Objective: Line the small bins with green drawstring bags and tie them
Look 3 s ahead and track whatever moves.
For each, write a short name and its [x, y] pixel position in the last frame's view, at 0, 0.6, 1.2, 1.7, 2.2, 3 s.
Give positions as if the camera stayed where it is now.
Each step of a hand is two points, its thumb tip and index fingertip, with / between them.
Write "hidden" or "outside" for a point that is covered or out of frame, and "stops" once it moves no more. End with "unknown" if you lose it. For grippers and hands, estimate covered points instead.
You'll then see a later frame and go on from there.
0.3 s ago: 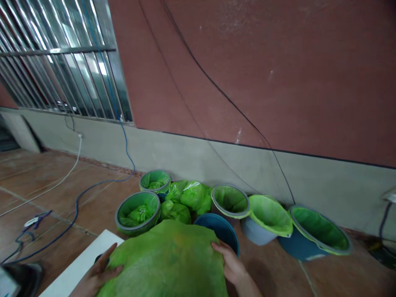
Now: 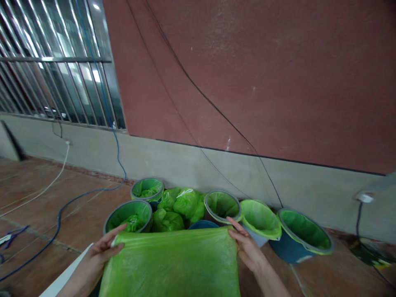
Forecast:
green plastic drawstring bag: [172, 264] [203, 222] [202, 236] [181, 292] outside [191, 277]
left hand: [127, 244]/[127, 225] [151, 199]/[156, 194] [138, 197]/[132, 200] [141, 242]/[140, 242] [145, 268]/[152, 261] [142, 237]/[145, 227]
right hand: [230, 232]/[226, 218] [263, 217]/[258, 217] [287, 218]/[279, 221] [234, 259]/[232, 267] [226, 289]/[217, 280] [260, 275]/[252, 266]

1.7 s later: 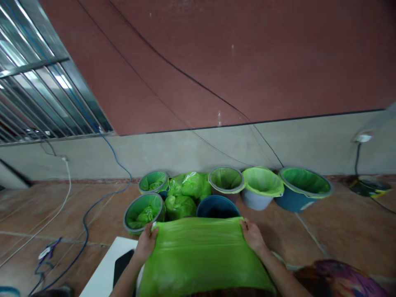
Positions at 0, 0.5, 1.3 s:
green plastic drawstring bag: [201, 254] [197, 258] [204, 242]
left hand: [157, 226]/[157, 226] [165, 244]/[171, 238] [154, 221]/[156, 213]
right hand: [242, 220]/[241, 226] [238, 243]/[230, 239] [263, 226]/[256, 221]

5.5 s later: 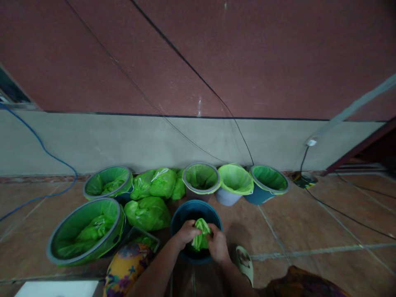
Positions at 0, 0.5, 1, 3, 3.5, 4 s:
green plastic drawstring bag: [200, 234] [203, 245] [204, 246] [203, 236] [200, 245] [202, 244]
left hand: [199, 233]/[202, 232] [194, 220]/[202, 221] [191, 217]/[189, 204] [169, 216]/[171, 221] [170, 217]/[170, 219] [194, 212]/[196, 212]
right hand: [209, 235]/[204, 226] [208, 241]/[210, 234] [206, 232]/[205, 236] [239, 239]/[240, 235] unknown

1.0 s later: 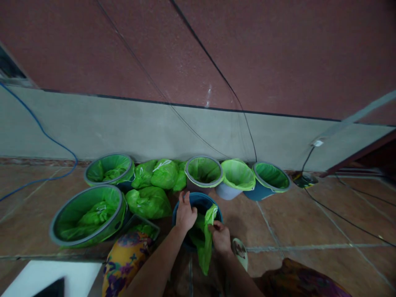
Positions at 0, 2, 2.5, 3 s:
green plastic drawstring bag: [205, 237] [203, 227] [201, 235] [203, 235]
left hand: [193, 209]/[191, 196] [170, 206]/[172, 211] [171, 207]/[172, 209] [195, 204]/[198, 204]
right hand: [208, 224]/[206, 227] [239, 232]/[240, 229] unknown

